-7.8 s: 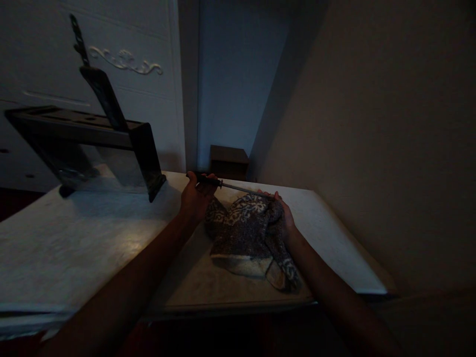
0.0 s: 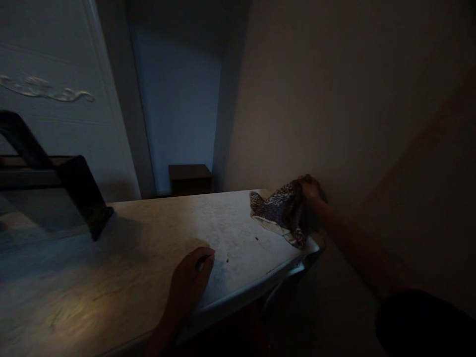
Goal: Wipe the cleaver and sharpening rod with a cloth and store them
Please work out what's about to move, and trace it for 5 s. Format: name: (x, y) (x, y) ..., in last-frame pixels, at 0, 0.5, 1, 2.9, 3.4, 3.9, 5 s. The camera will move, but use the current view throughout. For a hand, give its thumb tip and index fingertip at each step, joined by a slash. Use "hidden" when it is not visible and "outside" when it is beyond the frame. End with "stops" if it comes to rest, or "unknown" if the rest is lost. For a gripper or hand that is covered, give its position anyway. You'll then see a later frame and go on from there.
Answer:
brown patterned cloth: (284, 210) (281, 219) hidden (284, 215) (288, 221) (288, 219) (290, 217)
right hand: (298, 177)/(299, 181) (256, 198)/(259, 197) unknown

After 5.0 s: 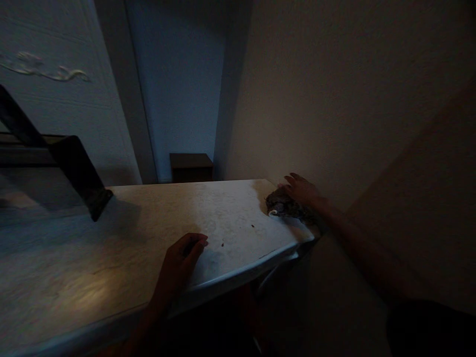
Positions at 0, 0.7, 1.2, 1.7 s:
left hand: (205, 240)/(206, 242) (205, 242)/(205, 243) (204, 247)/(208, 246) (55, 212)/(71, 210)
right hand: (281, 186)/(283, 180) (285, 193)/(278, 199) (283, 195)/(277, 201) (252, 183)/(253, 186)

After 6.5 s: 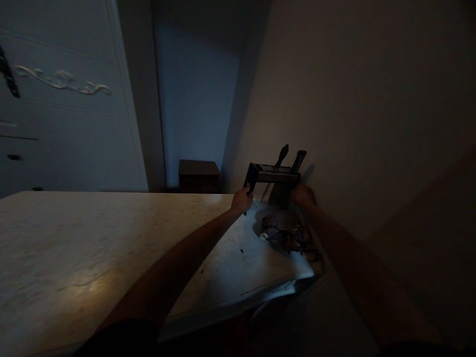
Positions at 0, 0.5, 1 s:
left hand: (253, 194)/(251, 185) (249, 195)/(245, 183) (223, 207)/(227, 206)
right hand: (288, 192)/(288, 193) (288, 192)/(285, 195) (263, 200)/(267, 201)

